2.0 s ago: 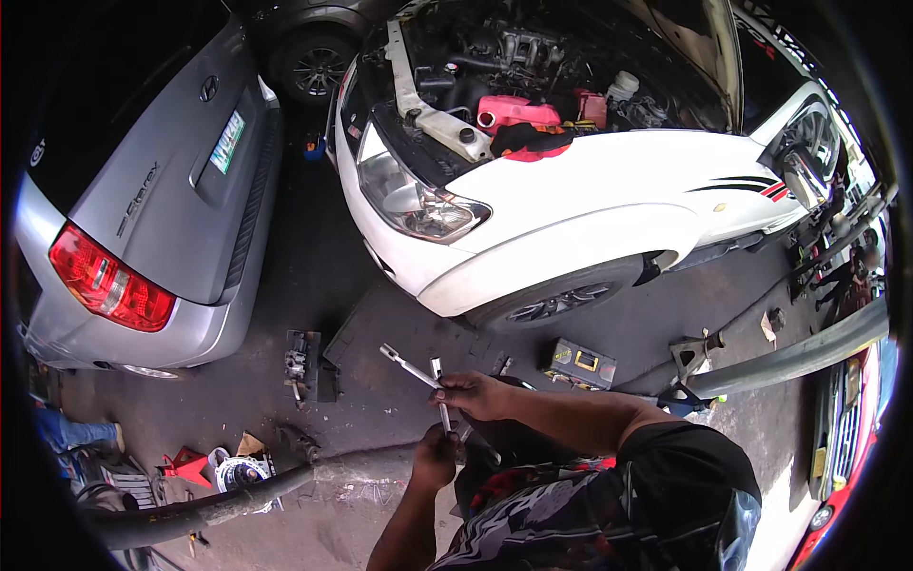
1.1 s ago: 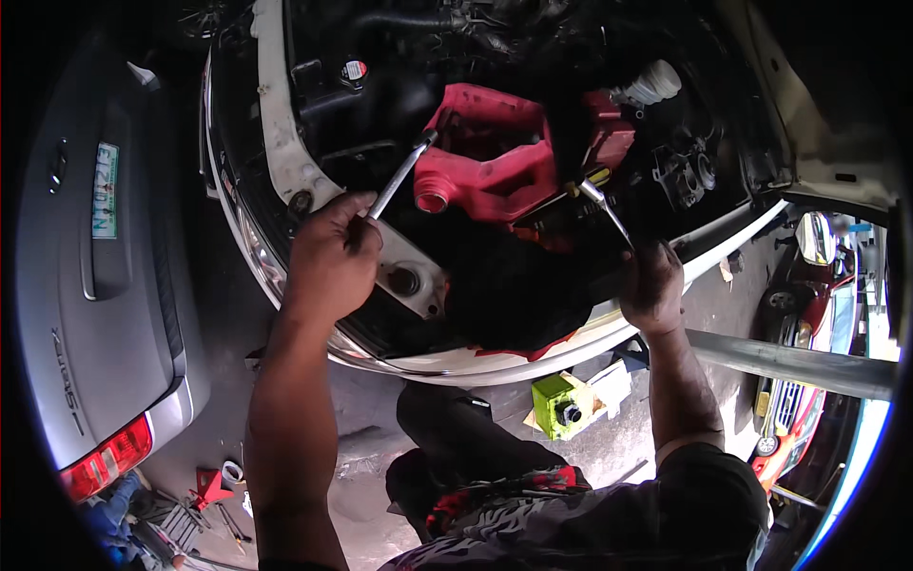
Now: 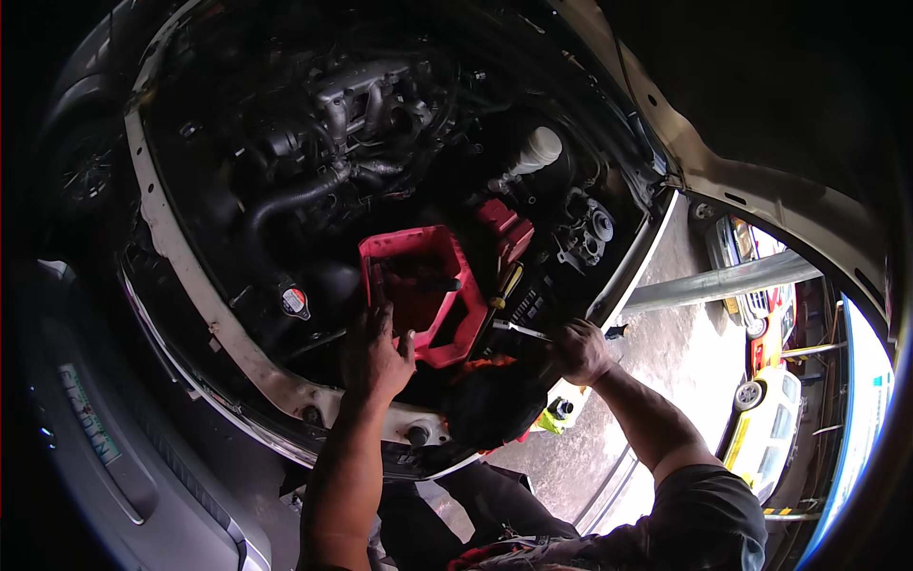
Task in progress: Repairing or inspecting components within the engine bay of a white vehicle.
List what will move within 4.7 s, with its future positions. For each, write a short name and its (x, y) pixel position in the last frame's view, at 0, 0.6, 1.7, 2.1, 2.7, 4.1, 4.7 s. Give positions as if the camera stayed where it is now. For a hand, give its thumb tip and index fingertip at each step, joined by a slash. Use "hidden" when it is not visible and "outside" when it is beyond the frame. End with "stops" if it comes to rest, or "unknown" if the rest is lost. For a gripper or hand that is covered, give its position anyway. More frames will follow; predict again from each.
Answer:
silver socket-end wrench: (526, 331) (490, 408) (506, 456) (570, 423) (632, 256) (640, 278) (638, 298)
white car hood: (770, 121) (770, 121) (770, 121) (770, 121) (762, 120) (765, 145) (735, 106)
gray smartphone: hidden hidden hidden (456, 504) hidden (698, 126) (643, 66)
left hand: (410, 332)/(389, 301) (505, 416)/(505, 395) (517, 442)/(514, 435) (577, 410)/(581, 398) (637, 256)/(638, 243) (634, 262)/(633, 242) (624, 266)/(619, 246)
right hand: (552, 349)/(555, 336) (525, 442)/(514, 435) (474, 523)/(466, 529) (456, 514)/(444, 519) (507, 526)/(498, 520) (700, 138)/(684, 134) (640, 90)/(659, 72)

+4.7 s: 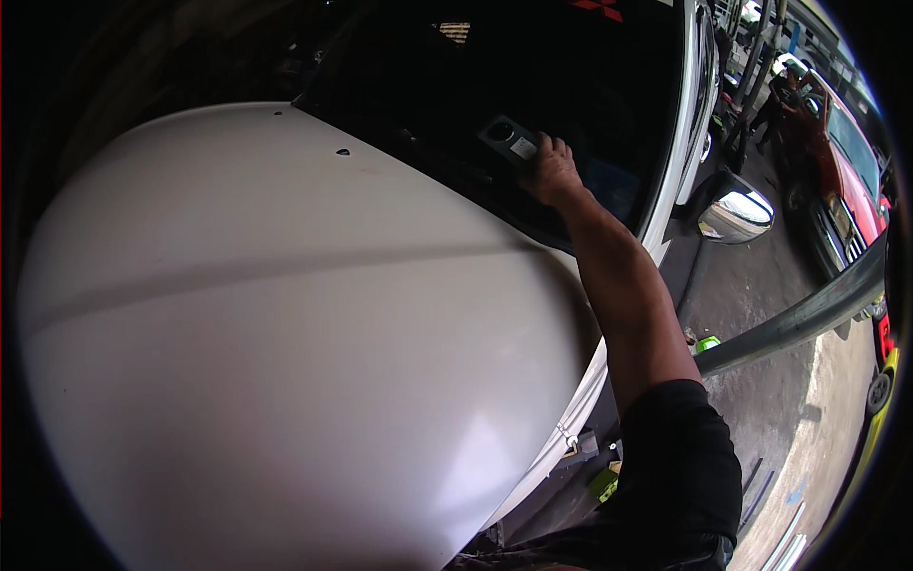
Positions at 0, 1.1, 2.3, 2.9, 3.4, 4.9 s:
silver socket-end wrench: (565, 435) hidden (541, 398) (397, 461) (319, 471) hidden
white car hood: (300, 328) (283, 322) (215, 245) hidden hidden (434, 332)
ratchet with black grip: hidden hidden hidden hidden (337, 453) (343, 421)
left hand: (547, 401)/(536, 382) (540, 379)/(526, 361) (548, 399)/(548, 379) (395, 483)/(378, 451) (308, 469)/(314, 458) (333, 451)/(341, 447)
right hand: (521, 176)/(542, 130) (501, 128)/(503, 148) (553, 444)/(552, 436) (425, 492)/(426, 475) (346, 491)/(343, 482) (356, 425)/(360, 422)

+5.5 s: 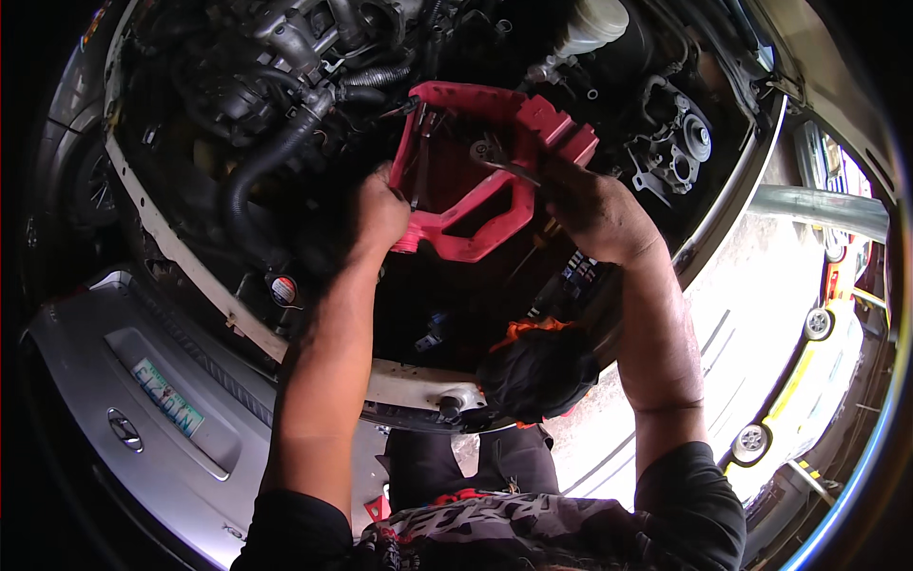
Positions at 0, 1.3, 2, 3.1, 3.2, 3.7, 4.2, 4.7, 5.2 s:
red cut-open plastic jug: (468, 168) (457, 163) (457, 163) (450, 160) (454, 146) (459, 156) (467, 154) stops
ratchet with black grip: (516, 171) (596, 80) (612, 88) (603, 96) (607, 96) (621, 97) (648, 87) (656, 105) (557, 159)
yellow and black screwdriver: hidden (306, 251) (198, 317) stops
left hand: (394, 189)/(403, 168) (315, 253)/(297, 229) (183, 300)/(171, 311) (473, 195)/(473, 191) (465, 187)/(467, 184) (451, 205)/(457, 195) (502, 154)/(502, 144) (472, 142)/(475, 130) (445, 132)/(444, 114)
right hand: (555, 209)/(543, 185) (621, 139)/(628, 111) (639, 144)/(611, 107) (603, 158)/(614, 121) (604, 157)/(618, 123) (609, 159)/(626, 119) (632, 145)/(646, 112) (630, 163)/(642, 128) (567, 196)/(571, 111)

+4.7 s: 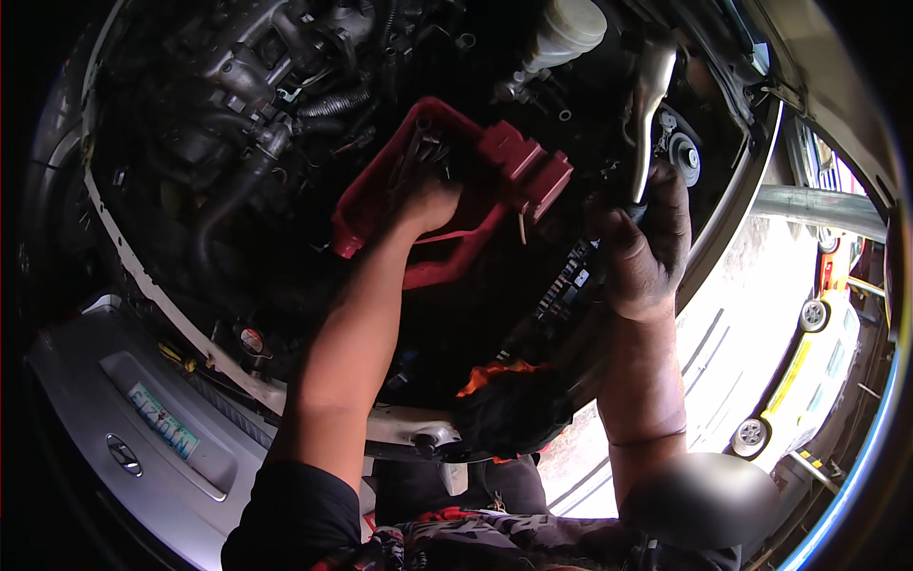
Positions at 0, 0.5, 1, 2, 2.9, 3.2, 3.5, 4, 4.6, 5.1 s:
ratchet with black grip: (643, 150) (523, 208) (546, 198) (520, 234) (501, 79) hidden hidden hidden hidden (423, 55)
chrome socket extension: hidden (411, 181) (462, 163) (466, 208) hidden hidden hidden hidden hidden hidden
left hand: (451, 170)/(453, 157) (403, 183)/(404, 159) (458, 202)/(433, 170) (437, 244)/(428, 203) (256, 20)/(237, 20) (261, 19)/(245, 19) (255, 24)/(230, 26) (257, 23)/(228, 23) stops
right hand: (611, 215)/(627, 170) (540, 248)/(544, 154) (539, 241)/(544, 145) (519, 262)/(515, 173) (504, 46)/(492, 28) (493, 36)/(488, 29) (474, 10)/outside outside outside outside

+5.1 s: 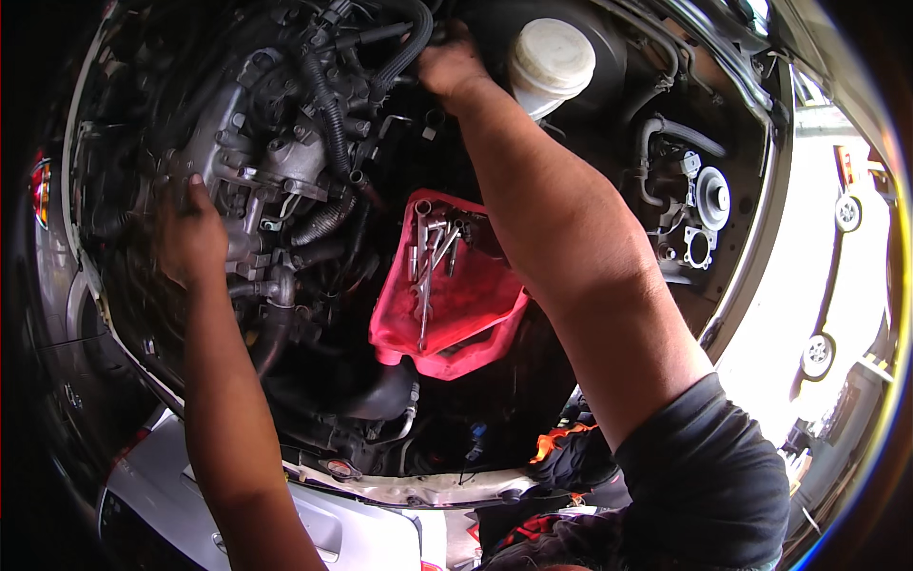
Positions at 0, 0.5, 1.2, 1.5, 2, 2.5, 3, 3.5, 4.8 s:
ratchet with black grip: (385, 131) (402, 124) (410, 109) (437, 96) hidden hidden hidden hidden hidden
left hand: (195, 177)/(165, 182) (204, 167)/(174, 175) (194, 172)/(166, 180) (417, 217)/(395, 188) (440, 129)/(440, 127) (445, 108)/(455, 115) (417, 113)/(412, 123) (442, 106)/(443, 116) (425, 110)/(438, 113)
right hand: (414, 45)/(399, 36) (429, 64)/(417, 31) (391, 54)/(404, 43) (411, 39)/(420, 27) (423, 46)/(418, 39) (465, 52)/(455, 32) (432, 66)/(426, 51) (412, 47)/(415, 45) (416, 49)/(411, 40)

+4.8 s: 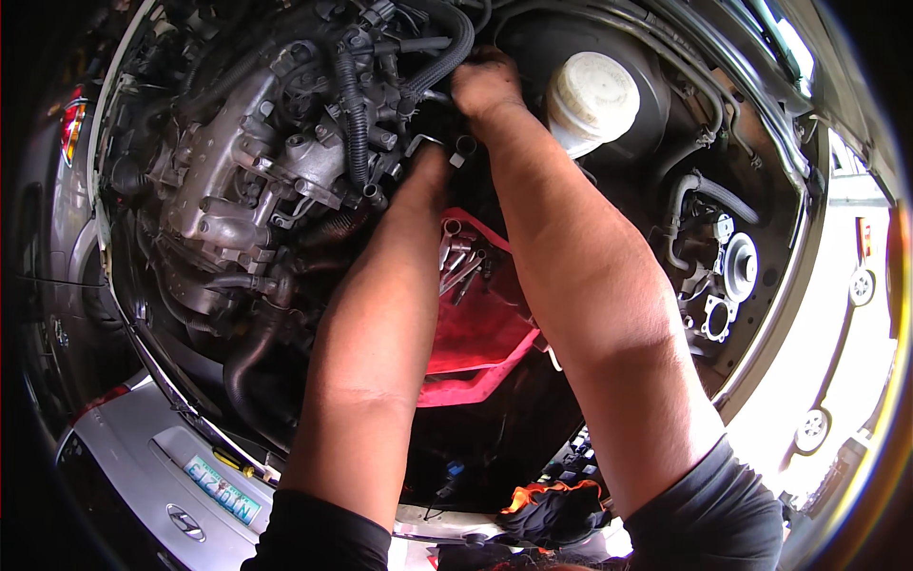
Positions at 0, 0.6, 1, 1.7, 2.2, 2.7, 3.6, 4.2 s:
ratchet with black grip: hidden (441, 130) (443, 122) (451, 118) (442, 128) (462, 131) (450, 120) (449, 119)
left hand: (448, 133)/(461, 139) (442, 175)/(433, 178) (436, 169)/(415, 158) (443, 165)/(418, 158) (452, 185)/(424, 158) (465, 170)/(440, 156) (463, 166)/(421, 146) (450, 172)/(416, 144)
right hand: (448, 69)/(444, 59) (439, 107)/(440, 81) (440, 85)/(431, 66) (450, 50)/(444, 55) (427, 46)/(431, 48) (450, 68)/(441, 66) (463, 88)/(456, 73) (443, 58)/(447, 51)

